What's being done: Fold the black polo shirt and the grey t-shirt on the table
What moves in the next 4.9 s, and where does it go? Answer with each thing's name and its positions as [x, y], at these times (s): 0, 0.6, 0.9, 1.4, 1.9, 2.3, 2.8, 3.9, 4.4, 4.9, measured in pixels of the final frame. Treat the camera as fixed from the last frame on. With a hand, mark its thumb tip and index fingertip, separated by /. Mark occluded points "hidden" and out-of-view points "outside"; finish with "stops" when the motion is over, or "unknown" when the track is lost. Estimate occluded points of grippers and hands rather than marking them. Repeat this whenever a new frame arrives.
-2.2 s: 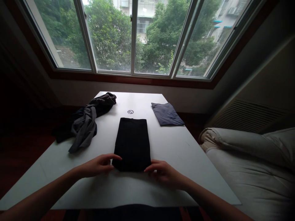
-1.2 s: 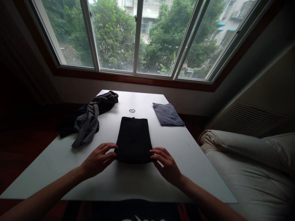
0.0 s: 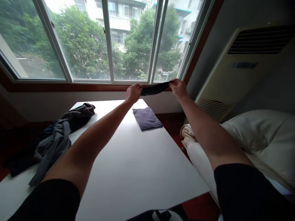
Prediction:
black polo shirt: [156, 89] [146, 117] [146, 118] [144, 122] stops
grey printed t-shirt: [53, 145] [53, 145] [53, 145] [53, 145] [36, 156] [29, 174] [110, 189] [121, 173] [120, 167] [120, 168]
dark navy clothes bundle: [39, 139] [39, 139] [39, 139] [39, 139] [39, 139] [39, 139] [39, 139] [53, 139] [57, 136] hidden
left hand: [141, 88]/[141, 88] [145, 135]/[147, 135] [131, 140]/[133, 139] [125, 137]/[127, 137] [58, 145]/[48, 143] [84, 137]/[85, 134] [150, 198]/[156, 196] [82, 133]/[79, 132] [76, 131]/[67, 132] unknown
right hand: [168, 81]/[168, 82] [157, 124]/[155, 123] [143, 122]/[143, 118] [139, 130]/[138, 128] [136, 131]/[135, 130] [131, 133]/[130, 132] [132, 129]/[132, 125] [132, 133]/[132, 132] stops

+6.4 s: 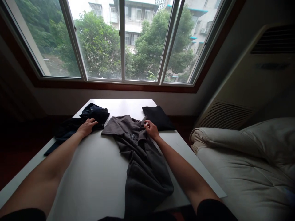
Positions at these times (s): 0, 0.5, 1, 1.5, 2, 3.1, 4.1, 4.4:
grey printed t-shirt: [140, 156] [141, 156] [143, 155] [133, 152] [132, 153] stops
left hand: [90, 129]/[99, 124] [101, 123]/[102, 119] [109, 128]/[110, 126] [105, 127]/[105, 123] [115, 135]/[114, 135] [108, 131]/[104, 127] [112, 134]/[110, 129] [118, 138]/[119, 129]
right hand: [145, 125]/[145, 123] [151, 124]/[151, 124] [164, 121]/[165, 122] [166, 123]/[164, 122] [137, 136]/[137, 135] [142, 133]/[142, 129] [139, 135]/[139, 130] [131, 142]/[128, 138]

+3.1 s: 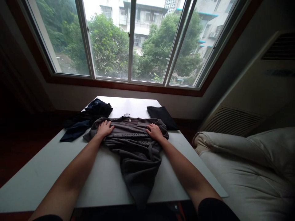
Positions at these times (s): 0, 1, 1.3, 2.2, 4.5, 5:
grey printed t-shirt: [135, 149] [135, 149] [135, 149] [135, 149] [130, 73] [129, 104]
left hand: [114, 126]/[111, 122] [118, 129]/[116, 124] [124, 133]/[125, 125] [116, 129]/[116, 124] unknown
right hand: [146, 130]/[147, 127] [144, 132]/[143, 128] [136, 138]/[134, 134] [153, 130]/[152, 128] [243, 1]/[237, 9] unknown

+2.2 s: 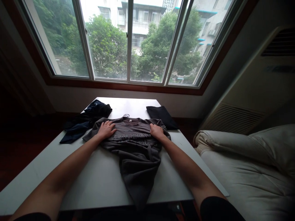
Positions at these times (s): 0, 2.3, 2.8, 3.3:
grey printed t-shirt: [135, 149] [124, 74] [124, 104] [124, 128]
right hand: [152, 129]/[151, 127] outside/[231, 6] unknown

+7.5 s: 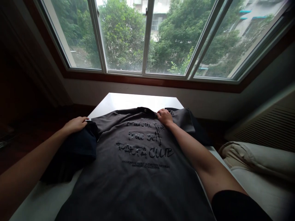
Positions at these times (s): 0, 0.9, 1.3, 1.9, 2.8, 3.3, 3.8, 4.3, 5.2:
dark navy clothes bundle: [71, 151] [69, 146] stops
left hand: [88, 120]/[90, 117] [127, 117]/[122, 113] [124, 115]/[120, 111] [122, 111]/[118, 108] [134, 120]/[132, 117] [125, 143]/[127, 136] [119, 153]/[122, 144] [125, 179]/[134, 167] outside/[141, 211]
right hand: [158, 114]/[157, 114] [153, 123]/[154, 118] [152, 119]/[153, 114] [149, 115]/[151, 111] [148, 117]/[148, 114] [156, 150]/[152, 143] [159, 163]/[155, 151] [160, 197]/[153, 173] outside/[146, 199]

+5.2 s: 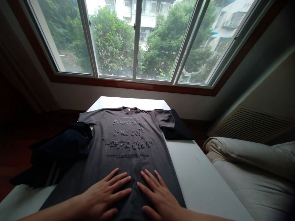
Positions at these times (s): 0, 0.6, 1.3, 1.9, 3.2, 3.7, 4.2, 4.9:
left hand: [114, 214]/[133, 193] [118, 136]/[118, 129] [122, 123]/[119, 118] [119, 120]/[119, 118] [119, 121]/[119, 120] [121, 117]/[119, 113] [123, 112]/[120, 109] [140, 125]/[139, 120]
right hand: [145, 213]/[137, 185] [139, 126]/[140, 122] [134, 113]/[136, 110] [164, 106]/[163, 107] [157, 108]/[158, 108] [142, 114]/[143, 111] [141, 114]/[143, 111] [155, 110]/[155, 108]

